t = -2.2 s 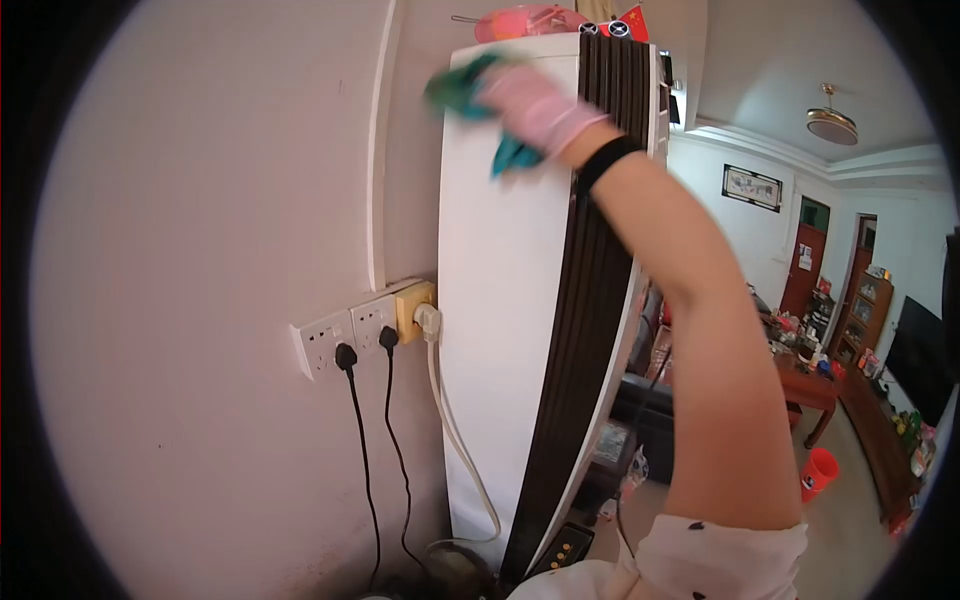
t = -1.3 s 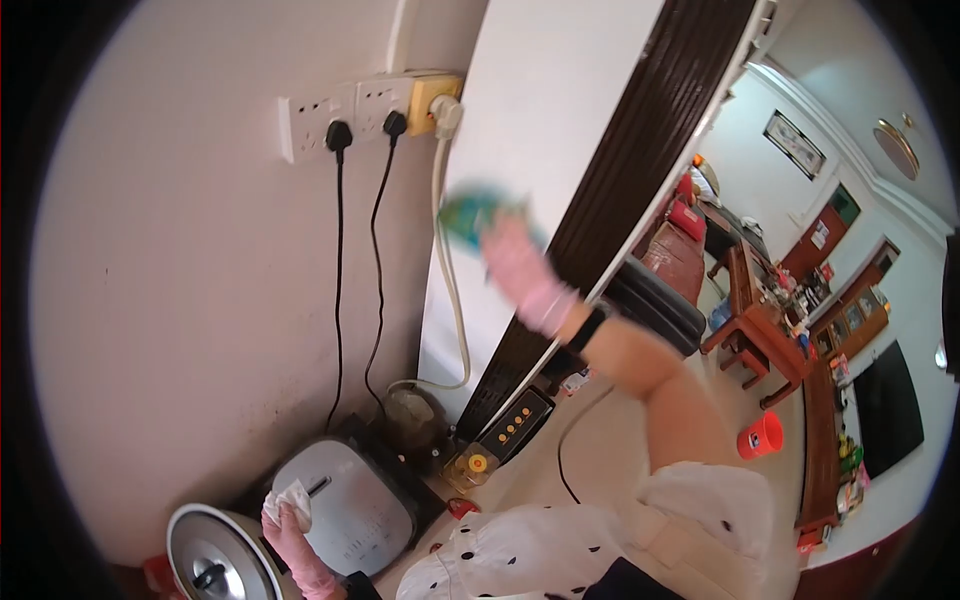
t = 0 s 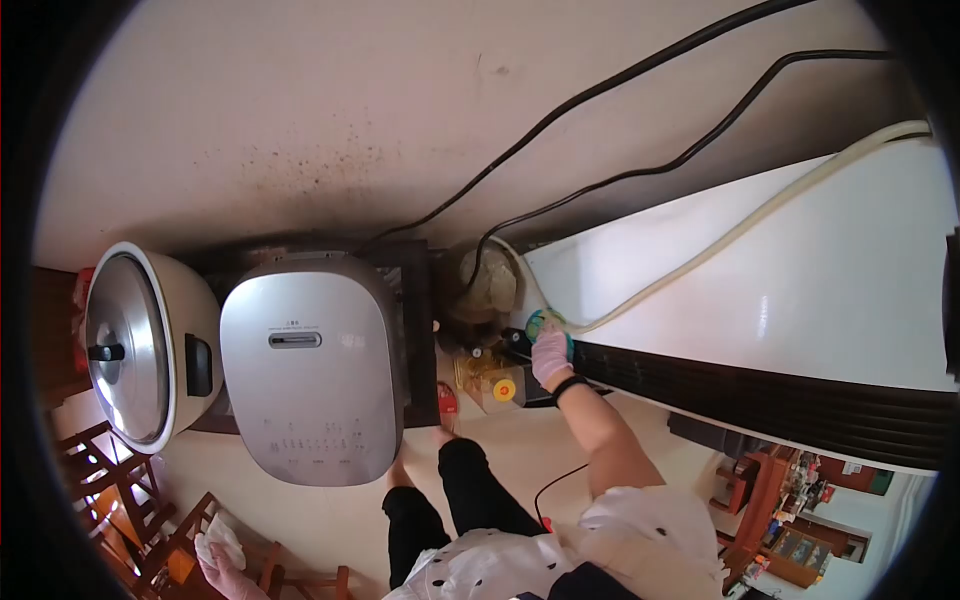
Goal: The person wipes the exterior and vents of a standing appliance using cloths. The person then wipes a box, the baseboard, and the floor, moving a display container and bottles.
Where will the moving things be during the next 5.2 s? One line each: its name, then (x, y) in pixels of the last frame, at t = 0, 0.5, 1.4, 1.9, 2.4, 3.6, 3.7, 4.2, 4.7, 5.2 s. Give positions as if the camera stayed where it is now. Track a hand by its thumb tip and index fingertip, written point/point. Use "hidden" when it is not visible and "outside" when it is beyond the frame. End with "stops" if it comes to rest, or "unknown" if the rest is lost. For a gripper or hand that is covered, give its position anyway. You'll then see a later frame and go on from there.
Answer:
teal cleaning cloth: (540, 325) (543, 309) (578, 344) (676, 394) (586, 555) (674, 566) (666, 560) (655, 556) (650, 559) (644, 556)
crumpled white wipe: (221, 540) (281, 566) (259, 556) (262, 550) (547, 585) (640, 366) (636, 372) (621, 369) (617, 376) (628, 384)
left hand: (207, 541)/(197, 526) (280, 555)/(272, 548) (252, 550)/(244, 537) (253, 553)/(242, 533) (549, 594)/(546, 559) (641, 362)/(649, 360) (634, 369)/(641, 371) (620, 372)/(623, 369) (614, 376)/(614, 378) (623, 381)/(625, 383)
right hand: (539, 341)/(541, 322) (517, 315)/(513, 297) (569, 351)/(573, 333) (677, 429)/(670, 409) (577, 537)/(574, 496) (697, 550)/(691, 538) (689, 545)/(684, 533) (677, 543)/(673, 531) (672, 542)/(669, 531) (667, 540)/(664, 528)

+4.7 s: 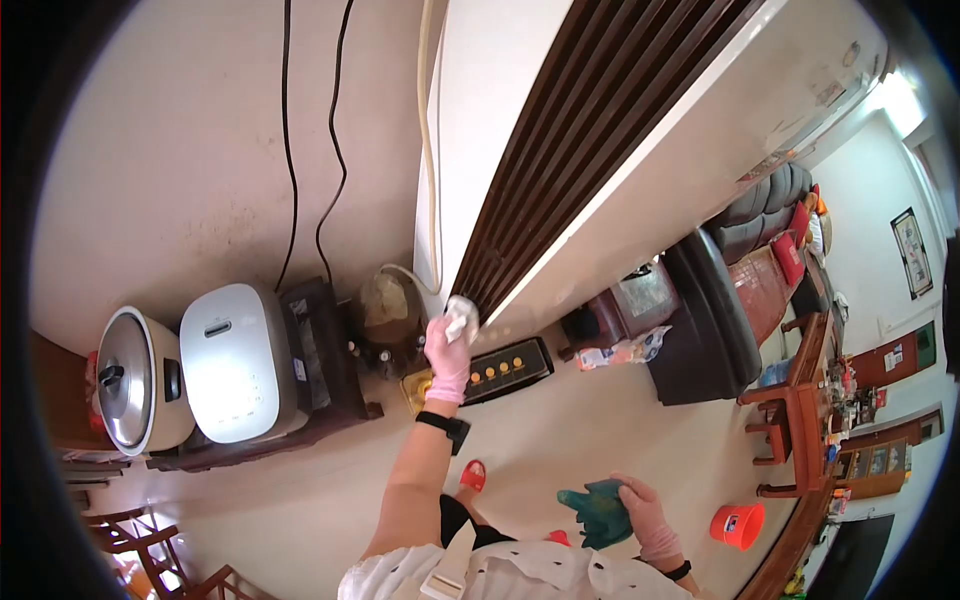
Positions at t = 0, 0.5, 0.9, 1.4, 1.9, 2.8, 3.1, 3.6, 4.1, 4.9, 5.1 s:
teal cleaning cloth: (598, 513) (586, 509) (582, 517) (571, 507) (565, 511) (554, 514) (556, 500) (548, 491) (532, 429) (530, 452) (526, 459)
crumpled white wipe: (462, 316) (462, 315) (465, 288) (453, 287) (459, 287) (451, 324) (462, 314) (454, 328) (455, 320) (459, 320) (468, 283)
left hand: (462, 319)/(455, 317) (458, 314)/(454, 312) (462, 293)/(458, 289) (461, 289)/(456, 279) (454, 290)/(451, 282) (459, 323)/(451, 315) (465, 313)/(461, 307) (458, 321)/(453, 317) (456, 311)/(454, 312) (461, 306)/(458, 307) (470, 284)/(466, 281)
right hand: (619, 486)/(612, 474) (607, 483)/(600, 471) (605, 490)/(597, 477) (590, 479)/(582, 467) (588, 487)/(581, 475) (576, 492)/(570, 481) (575, 485)/(569, 474) (567, 471)/(559, 461) (561, 411)/(555, 398) (551, 437)/(545, 425) (548, 439)/(541, 428)

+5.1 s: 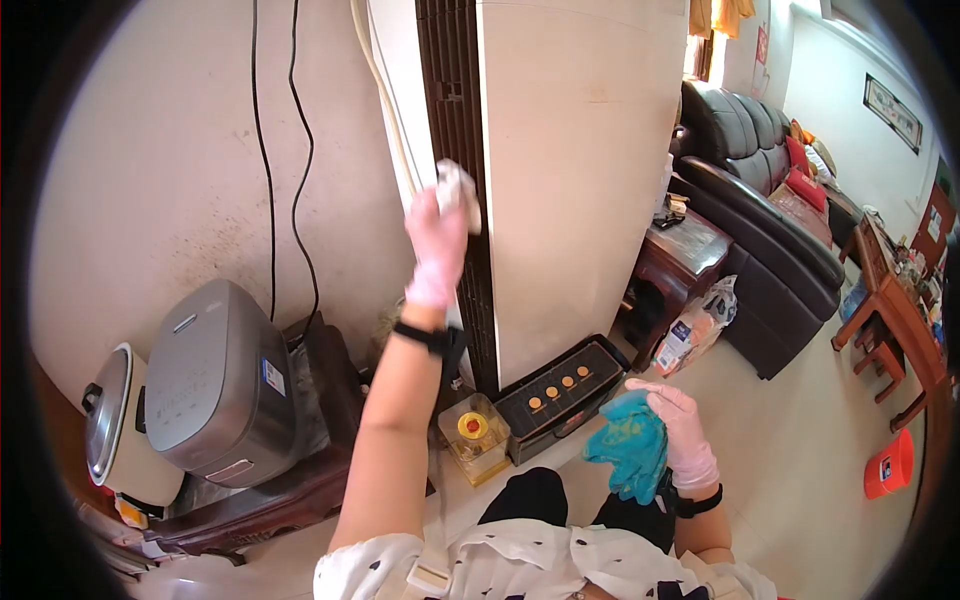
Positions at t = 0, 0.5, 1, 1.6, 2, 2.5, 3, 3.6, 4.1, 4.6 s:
teal cleaning cloth: (630, 444) (648, 444) (628, 458) (632, 445) (614, 442) (609, 440) (595, 444) (606, 444) (602, 457) (603, 457)
crumpled white wipe: (458, 192) (455, 173) (455, 280) (474, 259) (472, 260) (481, 284) (478, 252) (485, 317) (457, 357) (450, 280)
left hand: (459, 191)/(455, 191) (461, 170)/(464, 174) (463, 282)/(462, 284) (476, 264)/(471, 260) (472, 262)/(469, 261) (484, 281)/(483, 278) (482, 253)/(482, 252) (484, 309)/(487, 305) (452, 352)/(464, 336) (459, 294)/(444, 277)
right hand: (651, 395)/(634, 384) (671, 402)/(657, 389) (649, 418)/(635, 407) (651, 406)/(638, 393) (634, 403)/(618, 391) (628, 405)/(614, 394) (612, 410)/(597, 399) (625, 408)/(612, 396) (621, 418)/(604, 407) (623, 418)/(609, 408)

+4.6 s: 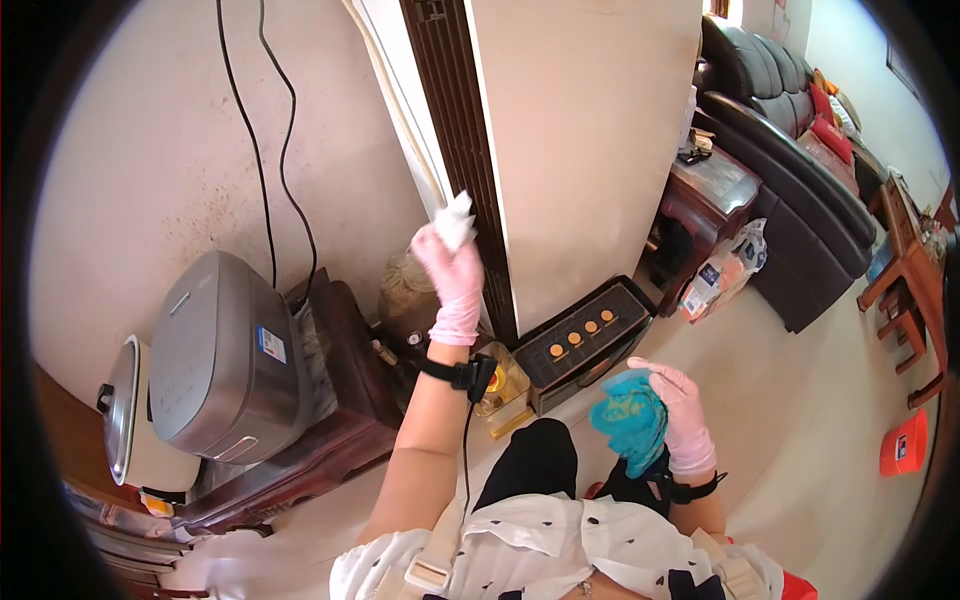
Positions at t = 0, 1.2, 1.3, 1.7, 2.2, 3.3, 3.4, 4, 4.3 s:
crumpled white wipe: (454, 220) (463, 187) (468, 202) (462, 185) (459, 186) (496, 301) (477, 257) (494, 297) (499, 286)
left hand: (465, 235)/(448, 218) (457, 192)/(454, 190) (464, 206)/(463, 206) (454, 183)/(450, 181) (458, 193)/(455, 194) (479, 283)/(477, 285) (471, 257)/(470, 256) (497, 296)/(499, 296) (501, 286)/(502, 283)

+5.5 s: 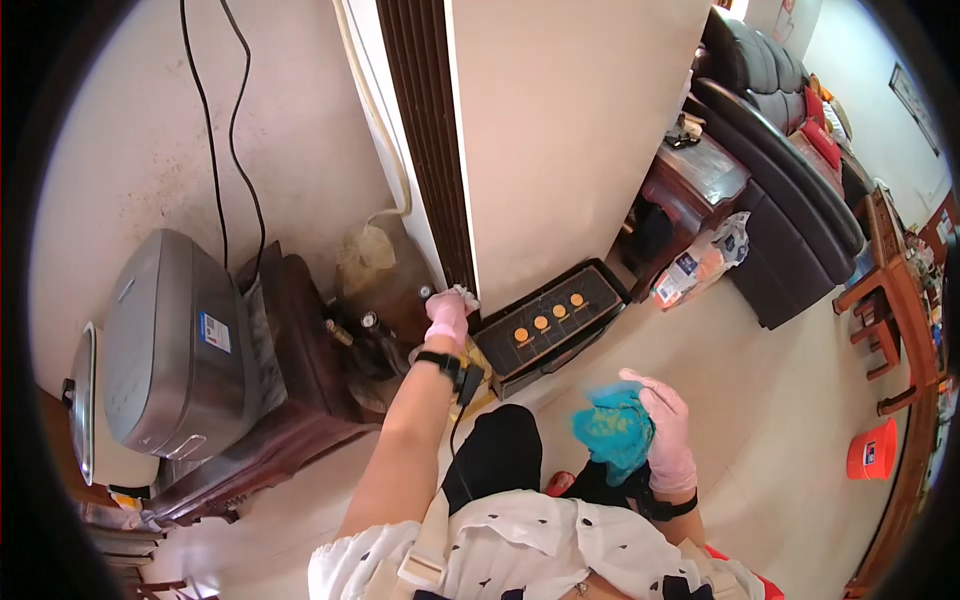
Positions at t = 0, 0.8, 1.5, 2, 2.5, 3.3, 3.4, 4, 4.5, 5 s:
teal cleaning cloth: (615, 429) (618, 432) (614, 433) (614, 432) (579, 424) (585, 438) (587, 441) (594, 438) (613, 443) (614, 446)
crumpled white wipe: (465, 298) (460, 269) (455, 263) (456, 277) (450, 250) (450, 255) (451, 253) (444, 219) (437, 217) (445, 217)
left hand: (473, 296)/(474, 297) (447, 249)/(454, 249) (437, 252)/(444, 252) (451, 283)/(445, 281) (437, 235)/(436, 230) (443, 237)/(442, 233) (437, 232)/(437, 234) (433, 190)/(438, 201) (430, 183)/(430, 186) (440, 191)/(439, 187)
right hand: (640, 391)/(628, 374) (641, 391)/(628, 377) (641, 394)/(627, 378) (644, 392)/(630, 378) (603, 382)/(587, 368) (610, 396)/(595, 380) (614, 397)/(599, 380) (621, 393)/(604, 375) (642, 398)/(626, 382) (640, 401)/(623, 384)

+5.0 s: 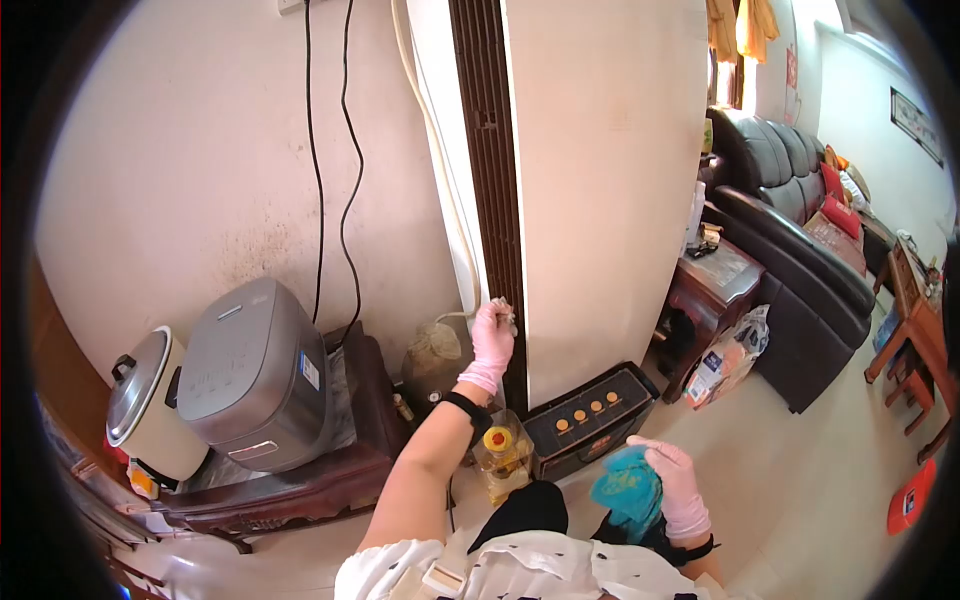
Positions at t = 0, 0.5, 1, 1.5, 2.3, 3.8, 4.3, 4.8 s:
teal cleaning cloth: (629, 489) (633, 498) (632, 493) (633, 485) (624, 482) (638, 400) (662, 399) (665, 478)
crumpled white wipe: (506, 316) (498, 323) (501, 349) (512, 332) (521, 394) (519, 440) (574, 428) (623, 395)
left hand: (503, 296)/(503, 293) (492, 305)/(498, 299) (498, 335)/(503, 336) (512, 337)/(516, 327) (522, 385)/(515, 382) (508, 434)/(514, 428) (564, 434)/(575, 416) (613, 399)/(609, 387)
right hand: (649, 451)/(636, 439) (656, 462)/(642, 450) (658, 455)/(646, 442) (656, 453)/(645, 441) (643, 447)/(632, 436) (655, 372)/(650, 365) (685, 378)/(677, 368) (688, 466)/(674, 459)

